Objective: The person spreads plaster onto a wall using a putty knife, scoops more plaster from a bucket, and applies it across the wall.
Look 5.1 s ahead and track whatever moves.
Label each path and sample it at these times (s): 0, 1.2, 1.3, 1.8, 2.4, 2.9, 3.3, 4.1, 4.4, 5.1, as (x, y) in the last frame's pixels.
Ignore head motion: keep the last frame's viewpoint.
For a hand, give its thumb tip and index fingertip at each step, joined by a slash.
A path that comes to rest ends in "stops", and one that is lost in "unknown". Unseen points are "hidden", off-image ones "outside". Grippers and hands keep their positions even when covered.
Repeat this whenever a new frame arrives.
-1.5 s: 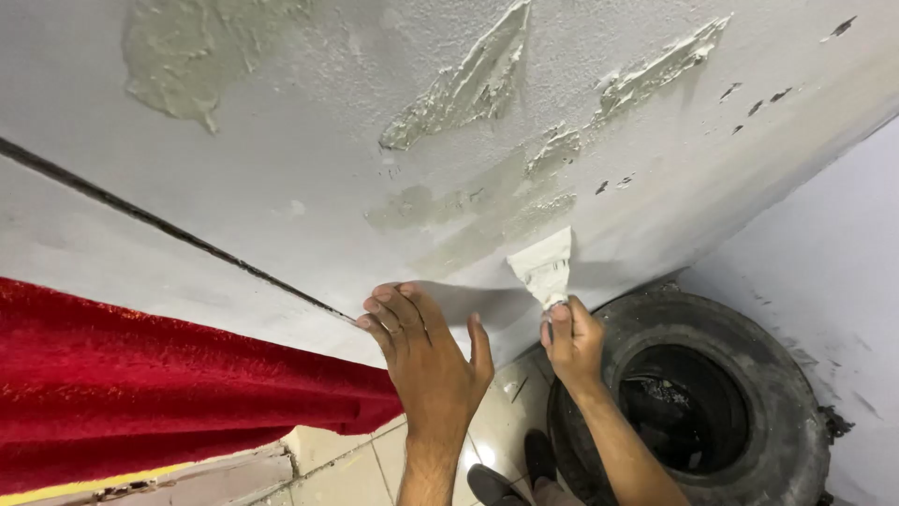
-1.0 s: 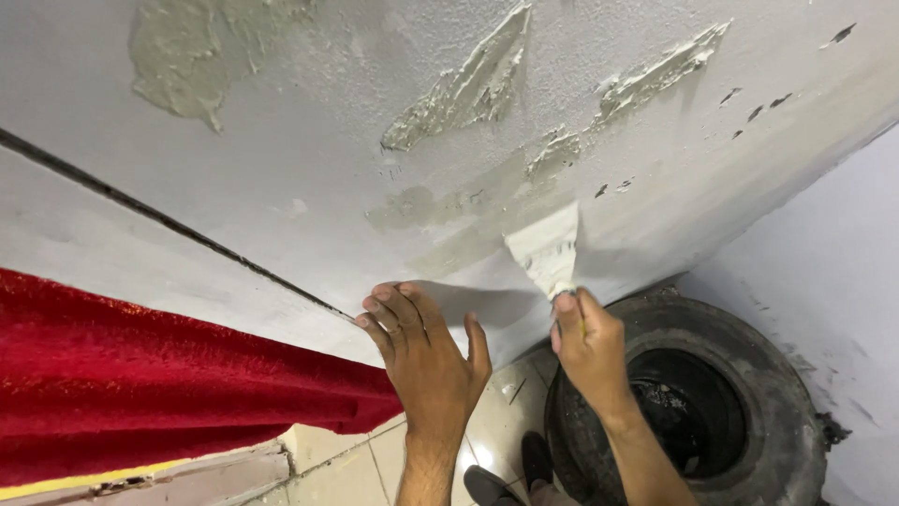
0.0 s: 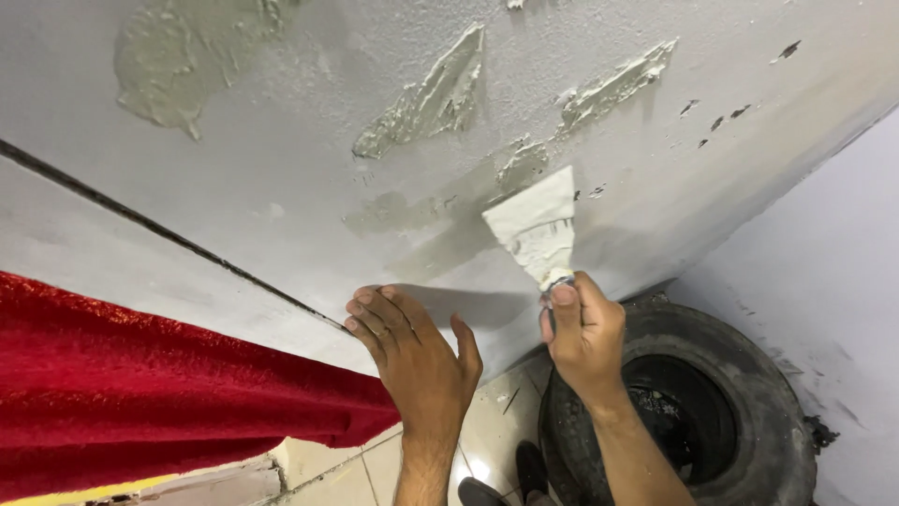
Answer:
putty knife with black and yellow handle: (548, 259) (553, 225) (550, 235) (561, 224) (576, 270) (544, 222) (578, 249) (566, 240) (541, 256) (536, 256)
left hand: (454, 318)/(381, 290) (449, 285)/(361, 244) (451, 285)/(359, 244) (448, 282)/(363, 243) (441, 279)/(354, 240) (444, 284)/(360, 248) (443, 281)/(363, 248) (435, 285)/(359, 245) (438, 289)/(359, 246) (431, 285)/(357, 240)
right hand: (561, 284)/(544, 308) (546, 264)/(567, 229) (540, 278)/(561, 244) (560, 265)/(587, 236) (570, 314)/(574, 292) (555, 255)/(550, 257) (570, 299)/(603, 252) (569, 287)/(591, 262) (537, 290)/(560, 261) (533, 289)/(553, 262)

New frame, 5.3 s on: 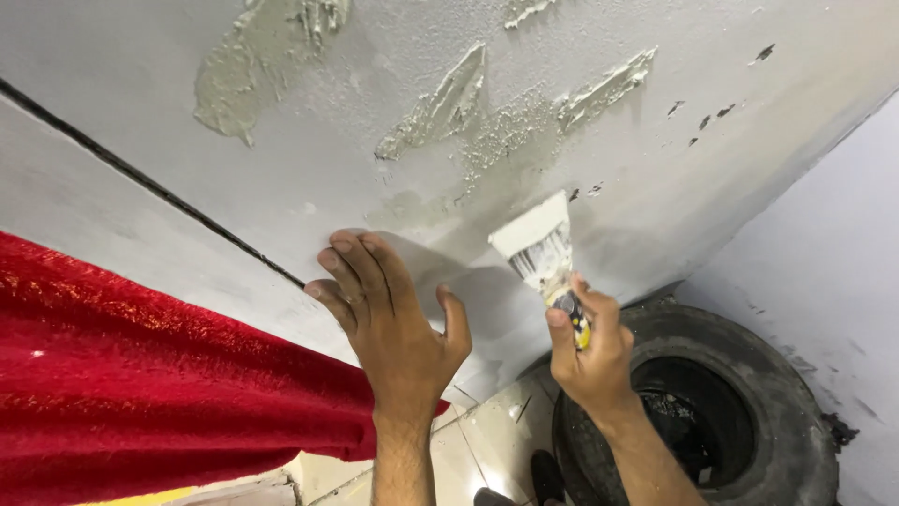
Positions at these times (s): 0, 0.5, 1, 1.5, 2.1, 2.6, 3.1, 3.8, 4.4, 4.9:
putty knife with black and yellow handle: (551, 274) (536, 271) (531, 202) (557, 235) (533, 278) (528, 183) (496, 262) (503, 260) (492, 249) (481, 275)
left hand: (437, 287)/(362, 240) (434, 291)/(367, 244) (433, 291)/(366, 246) (426, 293)/(361, 245) (425, 297)/(360, 242) (415, 260)/(330, 208) (384, 278)/(320, 211) (355, 292)/(308, 221) (347, 305)/(307, 226) (343, 306)/(302, 228)
right hand: (557, 313)/(575, 291) (542, 304)/(557, 277) (530, 239)/(554, 204) (560, 275)/(576, 259) (542, 313)/(559, 289) (537, 240)/(554, 193) (505, 306)/(528, 275) (516, 306)/(533, 285) (500, 295)/(519, 265) (490, 318)/(512, 274)

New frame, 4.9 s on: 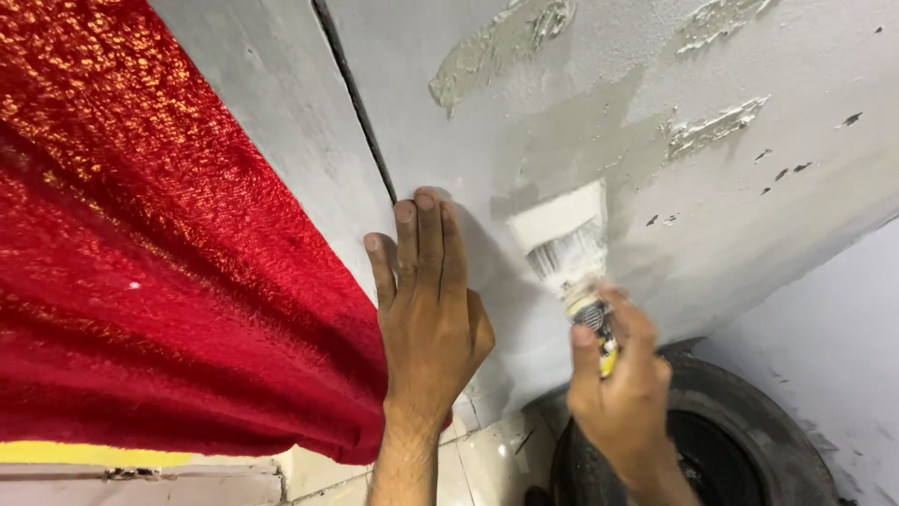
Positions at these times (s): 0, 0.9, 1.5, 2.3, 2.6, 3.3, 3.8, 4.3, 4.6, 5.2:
putty knife with black and yellow handle: (579, 284) (579, 260) (569, 286) (614, 277) (635, 203) (589, 226) (633, 122) (579, 207) (566, 155) (586, 149)
left hand: (443, 290)/(437, 209) (460, 308)/(453, 230) (465, 311)/(455, 235) (468, 307)/(455, 230) (464, 307)/(456, 232) (457, 291)/(448, 216) (420, 251)/(402, 158) (410, 252)/(400, 154) (415, 258)/(408, 166) (412, 255)/(402, 169)
right hand: (583, 326)/(610, 288) (573, 300)/(591, 272) (566, 321)/(585, 294) (609, 318)/(628, 299) (642, 250)/(660, 225) (592, 263)/(613, 228) (637, 176)/(679, 153) (585, 259)/(618, 218) (573, 202)/(600, 139) (584, 197)/(620, 145)

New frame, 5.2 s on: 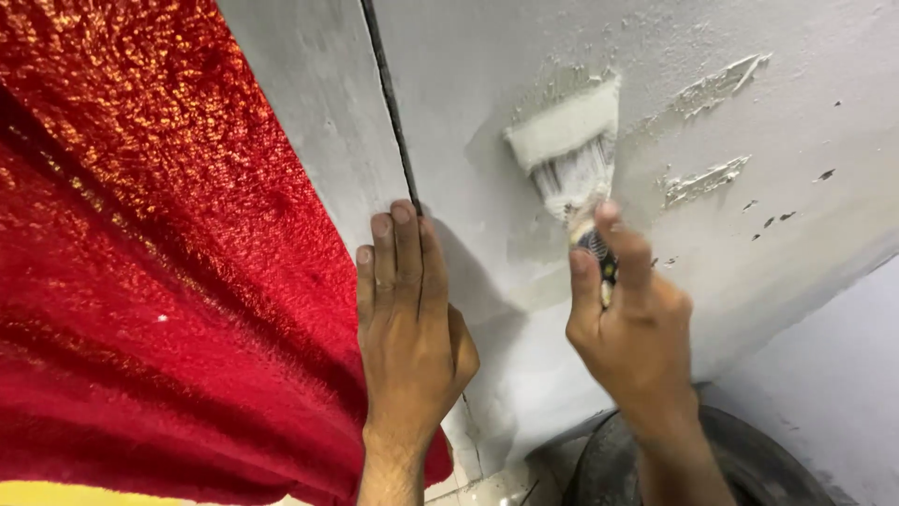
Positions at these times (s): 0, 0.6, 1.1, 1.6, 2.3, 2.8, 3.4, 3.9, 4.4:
putty knife with black and yellow handle: (582, 208) (583, 253) (581, 227) (586, 172) (563, 202) (683, 258) (678, 254) (688, 257) (698, 246)
left hand: (421, 304)/(415, 226) (423, 305)/(416, 227) (425, 306)/(413, 227) (423, 311)/(414, 229) (426, 309)/(409, 224) (476, 296)/(455, 218) (482, 287)/(450, 214) (484, 290)/(456, 220) (487, 291)/(464, 222)
right hand: (581, 251)/(612, 205) (588, 297)/(615, 251) (583, 271)/(606, 229) (590, 209)/(620, 179) (566, 243)/(593, 199) (673, 296)/(714, 266) (678, 292)/(705, 263) (685, 298)/(711, 265) (694, 287)/(721, 253)

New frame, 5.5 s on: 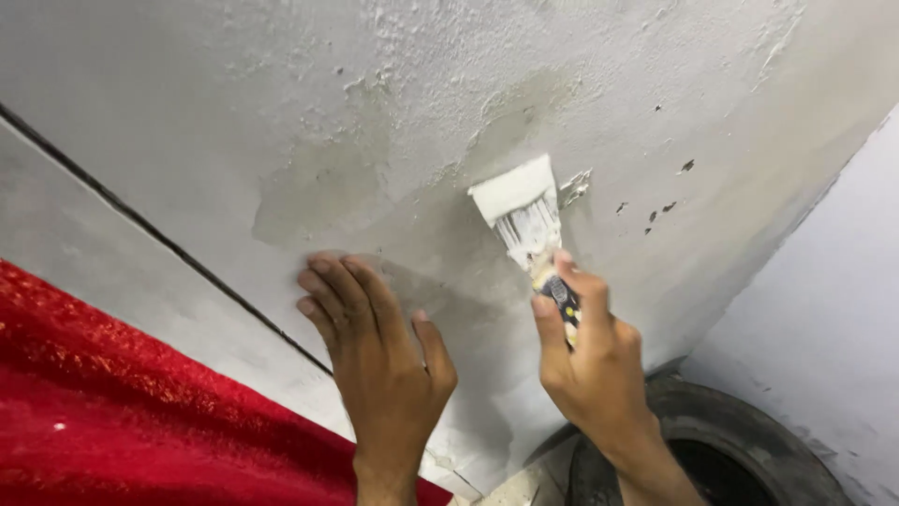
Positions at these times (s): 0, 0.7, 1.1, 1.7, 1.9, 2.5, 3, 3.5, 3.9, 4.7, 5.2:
putty knife with black and yellow handle: (539, 257) (524, 191) (550, 232) (569, 191) (535, 265) (547, 277) (536, 266) (575, 253) (591, 270) (569, 279) (543, 292)
left hand: (413, 313)/(344, 261) (416, 316)/(338, 265) (419, 317)/(343, 264) (417, 318)/(345, 265) (418, 312)/(336, 264) (417, 310)/(327, 262) (424, 312)/(330, 262) (493, 321)/(447, 263) (491, 319)/(439, 263) (500, 321)/(454, 264) (492, 327)/(457, 269)
right hand: (541, 298)/(562, 266) (530, 243)/(556, 205) (548, 283)/(581, 249) (572, 226)/(598, 192) (539, 307)/(562, 264) (549, 318)/(571, 277) (542, 308)/(562, 260) (580, 288)/(596, 265) (593, 309)/(605, 291) (573, 317)/(590, 292) (549, 332)/(566, 290)

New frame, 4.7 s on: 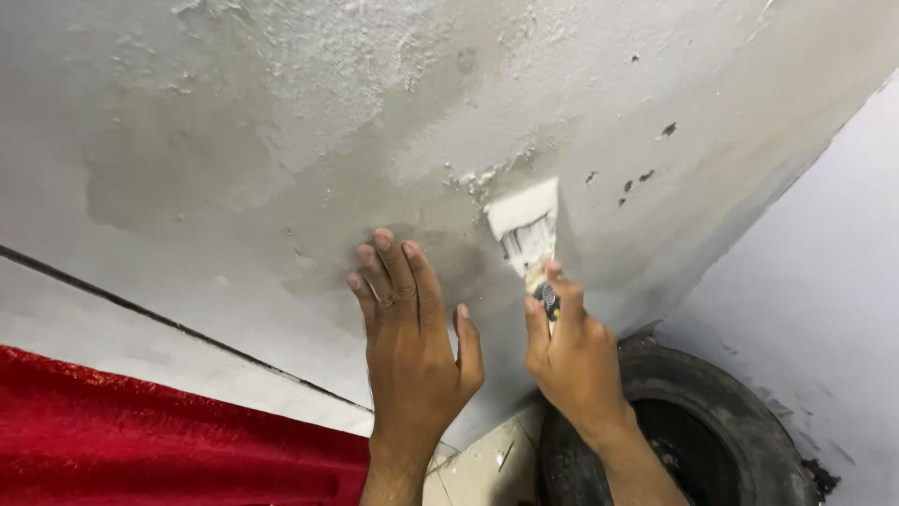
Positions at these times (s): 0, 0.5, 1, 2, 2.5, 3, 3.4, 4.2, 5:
putty knife with black and yellow handle: (534, 261) (505, 275) (512, 259) (556, 230) (539, 239) (524, 224) (540, 271) (559, 308) (543, 309)
left hand: (456, 307)/(402, 247) (447, 313)/(407, 252) (438, 319)/(413, 251) (447, 313)/(417, 248) (441, 315)/(413, 252) (438, 318)/(415, 249) (437, 324)/(410, 255) (449, 352)/(441, 290) (457, 346)/(447, 286)
right hand: (536, 302)/(555, 276) (509, 318)/(530, 274) (514, 298)/(536, 261) (560, 271)/(574, 247) (537, 278)/(559, 247) (524, 271)/(552, 230) (537, 317)/(559, 282) (559, 337)/(570, 317) (538, 339)/(557, 314)

